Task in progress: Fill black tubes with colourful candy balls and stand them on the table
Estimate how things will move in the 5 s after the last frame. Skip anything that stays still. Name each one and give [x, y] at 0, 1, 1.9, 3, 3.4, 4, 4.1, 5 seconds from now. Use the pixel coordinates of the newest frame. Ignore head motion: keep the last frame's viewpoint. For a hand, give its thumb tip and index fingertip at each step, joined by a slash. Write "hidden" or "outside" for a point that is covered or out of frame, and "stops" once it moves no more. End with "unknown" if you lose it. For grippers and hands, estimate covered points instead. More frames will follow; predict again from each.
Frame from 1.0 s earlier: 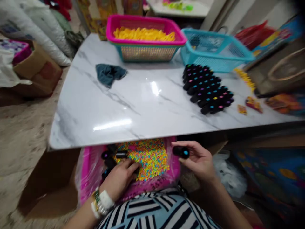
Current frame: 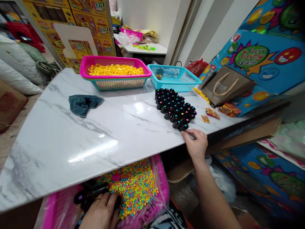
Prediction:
black tube with pink candy: hidden [126, 207] [146, 187] [190, 127] stops
black tube with purple candy: hidden [97, 223] [118, 203] [131, 197] [131, 188] [138, 196] [139, 194] [171, 168]
black tube with pink candy: hidden hidden hidden hidden hidden [101, 221] [103, 219] [111, 209]
right hand: [184, 131]/[186, 132] [128, 208]/[119, 206] [148, 188]/[144, 182] [138, 201]/[134, 181] [135, 194]/[127, 190] [144, 195]/[135, 190] [144, 195]/[135, 190] [172, 171]/[171, 163]

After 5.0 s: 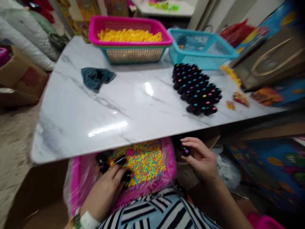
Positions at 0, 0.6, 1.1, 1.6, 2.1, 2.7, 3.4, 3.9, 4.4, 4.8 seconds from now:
black tube with purple candy: [185, 150] [220, 110] stops
black tube with pink candy: [126, 175] [133, 169] [141, 168] [147, 159] [142, 168] [152, 164] [228, 107] [223, 107] stops
black tube with yellow candy: hidden hidden hidden hidden hidden [128, 169] [129, 165] [136, 170] [135, 174] [139, 166]
left hand: [124, 179]/[130, 170] [134, 174]/[134, 165] [139, 175]/[142, 165] [127, 166]/[126, 158] [128, 172]/[128, 163] [130, 171]/[132, 162] [129, 166]/[130, 158] [136, 175]/[136, 164] [134, 177]/[137, 170] [132, 161]/[134, 157]
right hand: [185, 153]/[185, 145] [217, 126]/[220, 121] [143, 175]/[137, 163] [151, 161]/[146, 156] [147, 168]/[140, 165] [155, 167]/[149, 160] [225, 110]/[228, 106] [165, 162]/[163, 149] [143, 175]/[136, 167] [147, 165]/[140, 161]

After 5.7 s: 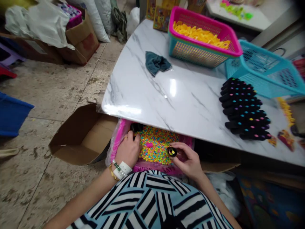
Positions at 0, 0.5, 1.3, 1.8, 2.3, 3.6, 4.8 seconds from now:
black tube with yellow candy: [172, 152] [210, 101] [213, 100] stops
black tube with purple candy: hidden hidden hidden [165, 145] [168, 146] [169, 152] hidden
left hand: [138, 144]/[138, 137] [138, 143]/[140, 136] [153, 151]/[150, 145] [149, 143]/[148, 135] [147, 145]/[149, 137] [145, 141]/[145, 134] unknown
right hand: [175, 155]/[175, 148] [207, 105]/[209, 113] [170, 146]/[162, 141] [164, 148]/[162, 140] [169, 151]/[164, 141] [172, 155]/[167, 146] unknown

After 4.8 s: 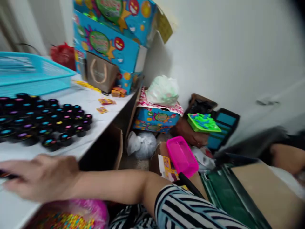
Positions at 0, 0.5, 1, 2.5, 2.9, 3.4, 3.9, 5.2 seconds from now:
black tube with purple candy: hidden hidden hidden outside outside outside outside [18, 186]

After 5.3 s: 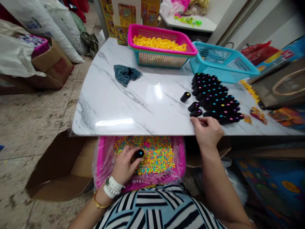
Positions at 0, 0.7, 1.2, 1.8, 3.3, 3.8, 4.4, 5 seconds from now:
black tube with blue candy: [138, 155] [148, 164] [157, 159] [160, 159] [192, 143] [200, 122] stops
black tube with mixed candy: hidden hidden hidden [134, 142] [140, 151] [145, 154] [146, 166] [156, 157]
left hand: [141, 157]/[141, 149] [138, 156]/[138, 149] [138, 150]/[136, 142] [136, 147]/[137, 139] [142, 154]/[145, 148] [145, 159]/[147, 151] [136, 151]/[137, 145] [144, 155]/[146, 151]
right hand: [196, 121]/[201, 124] [154, 163]/[146, 160] [160, 162]/[157, 156] [165, 161]/[161, 155] [188, 146]/[192, 140] [173, 152]/[173, 143] [150, 167]/[143, 164] [161, 159]/[156, 154]

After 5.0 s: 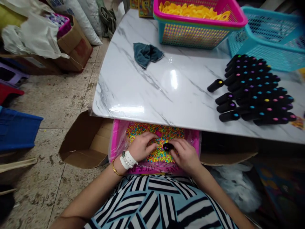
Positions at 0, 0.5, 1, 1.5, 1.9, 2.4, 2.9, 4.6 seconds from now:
black tube with yellow candy: [215, 86] [215, 86] [215, 86] [215, 86] [215, 80] [218, 78] [223, 74] [221, 77]
black tube with purple candy: [224, 99] [224, 99] [224, 99] [224, 99] [222, 91] [225, 84] stops
black tube with purple candy: [226, 107] [226, 107] [226, 107] [226, 107] [217, 98] [221, 91] [226, 88] [223, 89]
black tube with blue candy: [230, 116] [230, 116] [230, 116] [230, 116] [223, 106] [229, 96] [230, 97] [227, 97]
black tube with mixed candy: [168, 147] [172, 145] [175, 142] [223, 125] [219, 115] [219, 108] [220, 106] [223, 104]
left hand: [157, 143]/[159, 139] [158, 145]/[159, 141] [159, 146]/[160, 143] [168, 140]/[175, 132] [218, 109]/[213, 79] [224, 99]/[221, 74] [223, 94]/[219, 88] unknown
right hand: [174, 150]/[169, 143] [177, 147]/[172, 143] [174, 149]/[175, 141] [231, 127]/[238, 124] [220, 116]/[234, 120] [225, 108]/[229, 117] [223, 106]/[228, 115] [140, 150]/[139, 145]

